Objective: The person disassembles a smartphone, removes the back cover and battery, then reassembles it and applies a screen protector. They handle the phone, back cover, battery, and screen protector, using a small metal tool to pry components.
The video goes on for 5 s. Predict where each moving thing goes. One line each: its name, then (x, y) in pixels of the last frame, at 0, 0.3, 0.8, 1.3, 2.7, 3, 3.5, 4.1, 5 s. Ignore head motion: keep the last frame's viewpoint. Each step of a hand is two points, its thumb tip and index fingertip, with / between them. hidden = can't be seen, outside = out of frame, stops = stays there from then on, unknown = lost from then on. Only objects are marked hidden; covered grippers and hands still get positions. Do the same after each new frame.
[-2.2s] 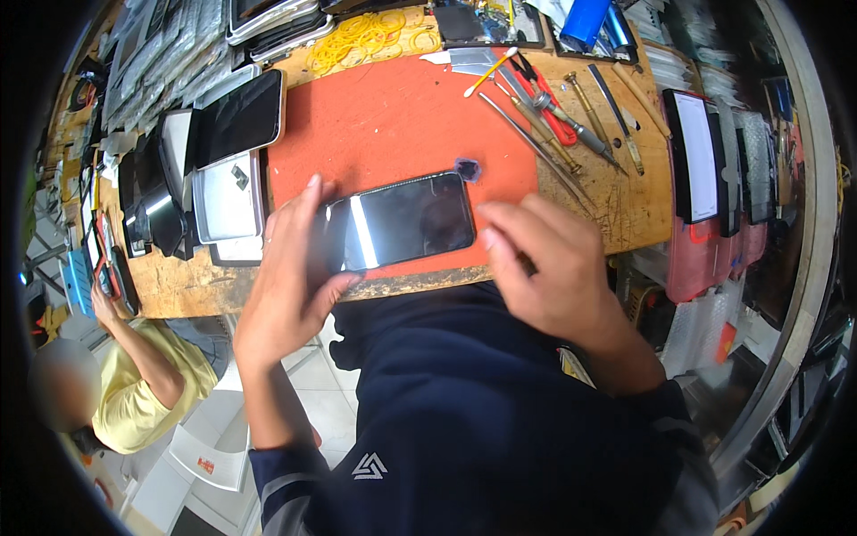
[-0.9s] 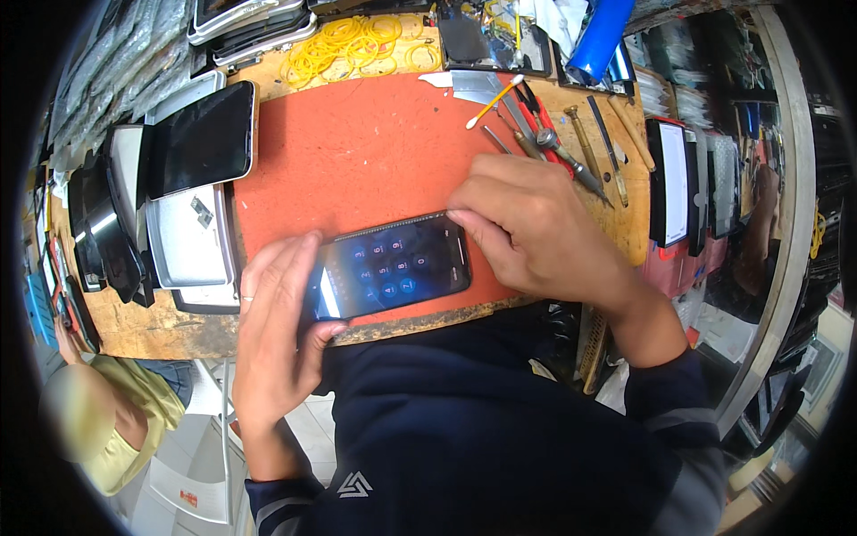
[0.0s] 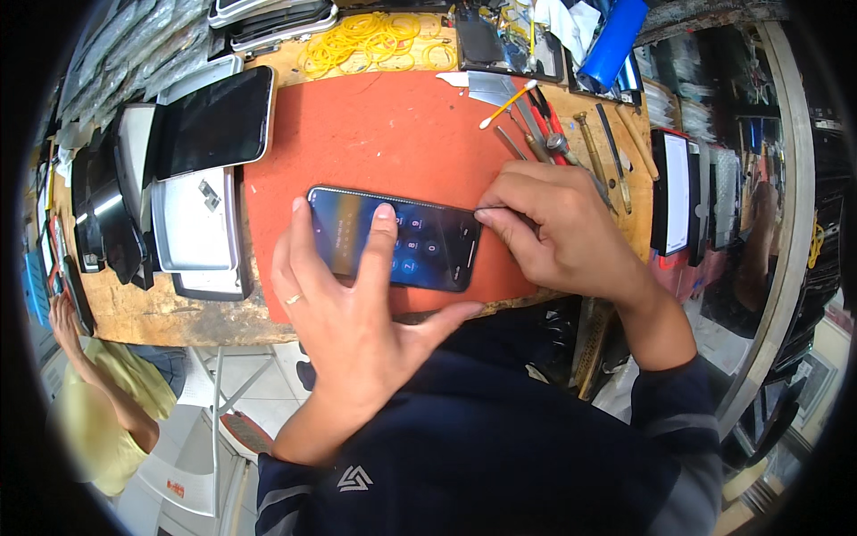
black smartphone: (394, 240) (389, 243) (391, 237) (314, 189) (317, 262) (330, 263) (251, 212) (320, 228) (380, 206)
left hand: (453, 303)/(387, 210) (450, 288)/(385, 213) (444, 306)/(465, 205) (371, 192)/(281, 179) (347, 251)/(307, 262) (327, 250)/(286, 272) (139, 185)/(124, 195) (295, 202)/(254, 211) (441, 190)/(378, 150)
right hand: (489, 218)/(499, 213) (453, 210)/(461, 202) (520, 195)/(519, 182) (519, 206)/(508, 193) (387, 271)/(387, 269) (377, 276)/(379, 264) (352, 257)/(355, 247) (437, 188)/(435, 178) (462, 204)/(463, 190)

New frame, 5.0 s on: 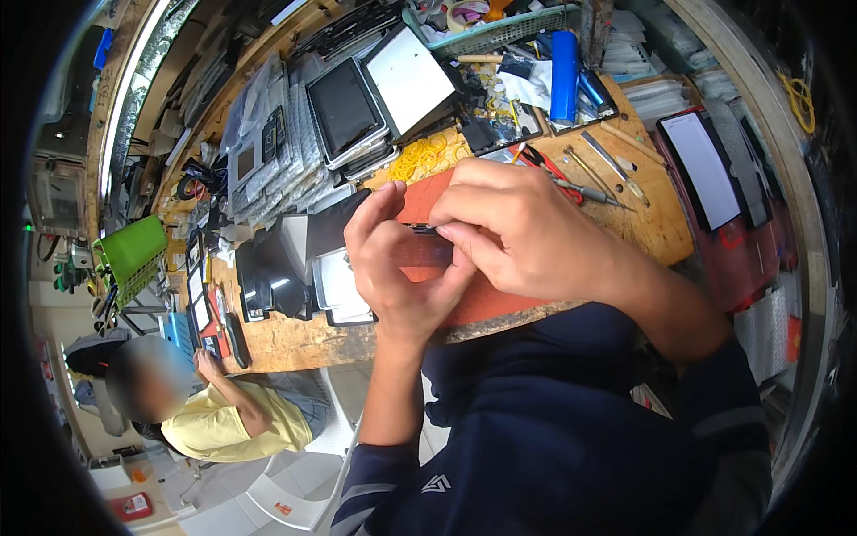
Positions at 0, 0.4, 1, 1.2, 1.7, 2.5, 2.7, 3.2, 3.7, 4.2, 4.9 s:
black smartphone: (422, 241) (415, 237) (474, 202) (482, 206) (477, 285) (481, 286) (479, 286) (471, 289) (471, 289) (465, 291) (470, 298)
left hand: (467, 232)/(403, 214) (482, 229)/(354, 198) (503, 226)/(477, 180) (504, 232)/(483, 181) (513, 315)/(480, 252) (511, 317)/(478, 256) (509, 315)/(478, 256) (508, 321)/(481, 257) (494, 322)/(458, 259) (453, 331)/(419, 284) (461, 327)/(437, 297)
right hand: (455, 230)/(448, 222) (428, 221)/(422, 213) (489, 170)/(491, 163) (494, 171)/(498, 168) (517, 258)/(521, 258) (516, 250)/(515, 247) (521, 252)/(521, 249) (513, 249)/(512, 248) (505, 243)/(502, 239) (495, 247)/(492, 246) (424, 280)/(420, 276)

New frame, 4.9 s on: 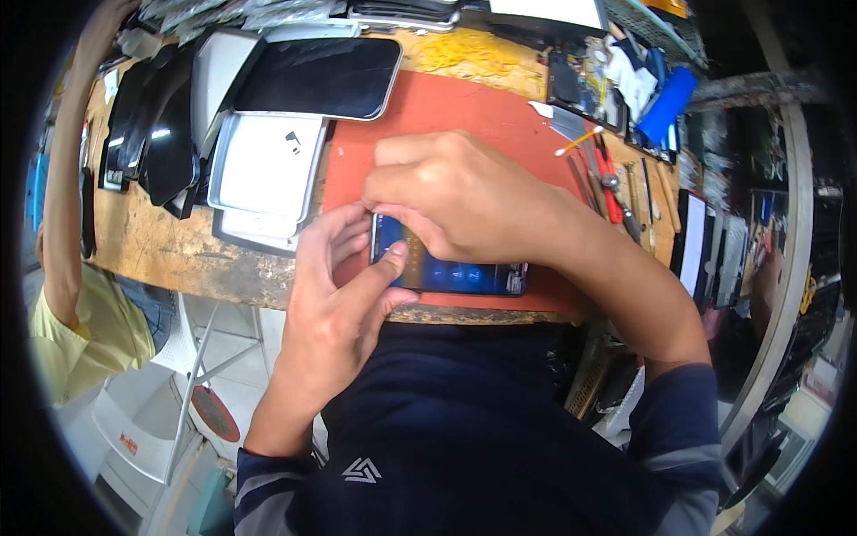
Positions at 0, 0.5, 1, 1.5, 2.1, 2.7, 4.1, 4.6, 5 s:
black smartphone: (446, 265) (448, 249) (437, 256) (503, 215) (513, 211) (516, 178) (408, 225) (432, 226) (462, 171)
small blue pry pick: hidden hidden hidden (540, 187) hidden hidden hidden (500, 239) (590, 115)
left hand: (415, 297)/(403, 248) (405, 294)/(383, 251) (402, 296)/(397, 211) (509, 232)/(544, 171) (524, 171)/(559, 145) (553, 146)/(558, 119) (315, 188)/(306, 187) (337, 183)/(328, 183) (452, 103)/(434, 80)
right hand: (393, 215)/(389, 207) (528, 223)/(528, 218) (513, 272)/(517, 276) (556, 225)/(561, 216) (540, 191)/(554, 175) (497, 229)/(505, 234) (489, 272)/(497, 272) (507, 263)/(511, 261) (591, 138)/(594, 133)

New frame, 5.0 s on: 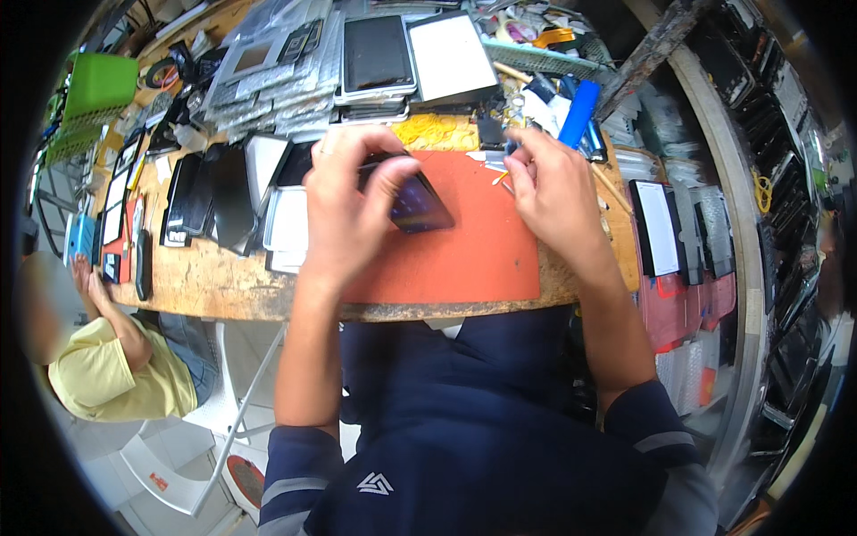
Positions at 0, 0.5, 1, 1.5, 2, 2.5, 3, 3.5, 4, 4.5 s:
black smartphone: (414, 198) (443, 224) (447, 230) (433, 230) (437, 227) (440, 220) (444, 253) (459, 256) (460, 251) (428, 249)
left hand: (400, 162)/(386, 151) (463, 226)/(441, 208) (462, 229)/(448, 210) (455, 231)/(438, 202) (454, 229)/(424, 211) (450, 266)/(437, 172) (457, 302)/(448, 211) (466, 295)/(469, 232) (474, 291)/(469, 222) (461, 295)/(386, 225)
right hand: (507, 161)/(511, 157) (456, 211)/(444, 205) (454, 218)/(448, 213) (462, 232)/(444, 216) (455, 211)/(445, 206) (465, 186)/(459, 171) (455, 227)/(449, 216) (480, 258)/(459, 225) (485, 280)/(477, 267) (474, 296)/(462, 268)

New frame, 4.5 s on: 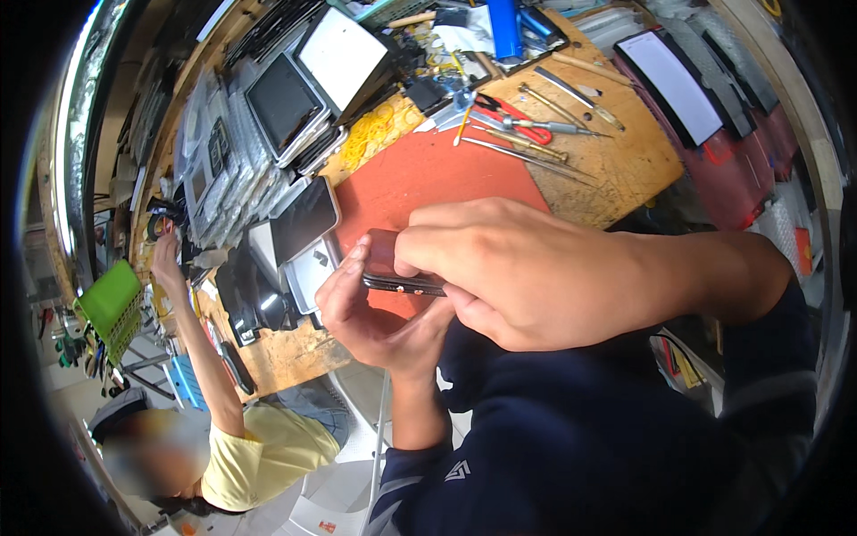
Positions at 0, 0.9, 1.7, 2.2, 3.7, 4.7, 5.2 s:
black smartphone: (398, 268) (345, 272) (360, 266) (361, 225) (400, 238) (432, 203) (372, 228)
left hand: (472, 281)/(351, 268) (405, 298)/(303, 270) (372, 291)/(300, 268) (324, 268)/(300, 199) (399, 223)/(361, 230) (443, 242)/(325, 178) (333, 232)/(316, 192)
right hand: (461, 294)/(429, 276) (392, 291)/(378, 279) (430, 247)/(417, 238) (410, 215)/(399, 203) (462, 266)/(441, 239) (484, 150)/(457, 132) (428, 276)/(388, 215)

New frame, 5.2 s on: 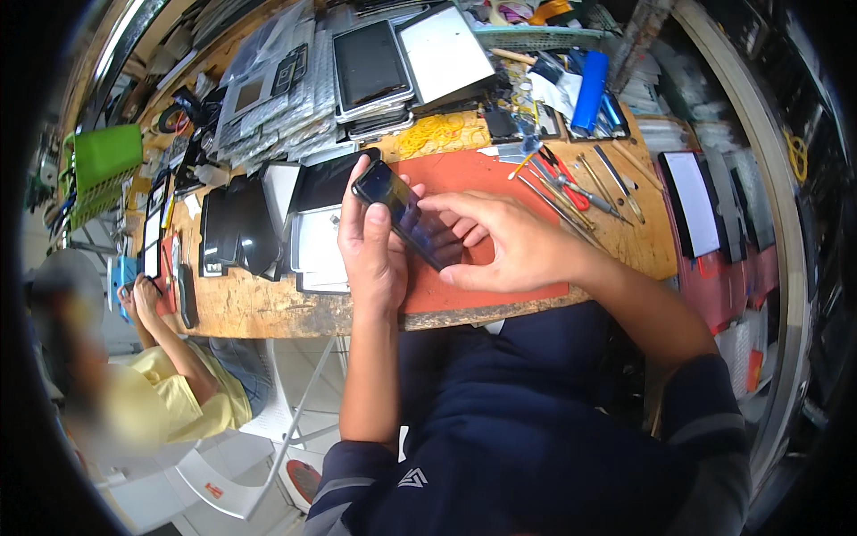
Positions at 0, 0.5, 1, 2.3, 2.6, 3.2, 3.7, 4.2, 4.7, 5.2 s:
black smartphone: (408, 217) (415, 228) (411, 230) (397, 226) (395, 226) (393, 228) (409, 234) (413, 241) (413, 241) (411, 235)
left hand: (376, 204)/(363, 160) (380, 217)/(370, 170) (361, 230)/(369, 176) (329, 238)/(344, 175) (321, 240)/(343, 177) (316, 241)/(338, 178) (330, 246)/(356, 188) (332, 240)/(364, 192) (326, 238)/(364, 191) (373, 250)/(349, 199)
right hand: (443, 281)/(426, 211) (485, 261)/(434, 202) (491, 229)/(443, 203) (479, 266)/(441, 196) (476, 292)/(443, 200) (475, 297)/(444, 203) (478, 247)/(449, 196) (495, 189)/(454, 212) (501, 190)/(455, 209) (496, 189)/(459, 214)

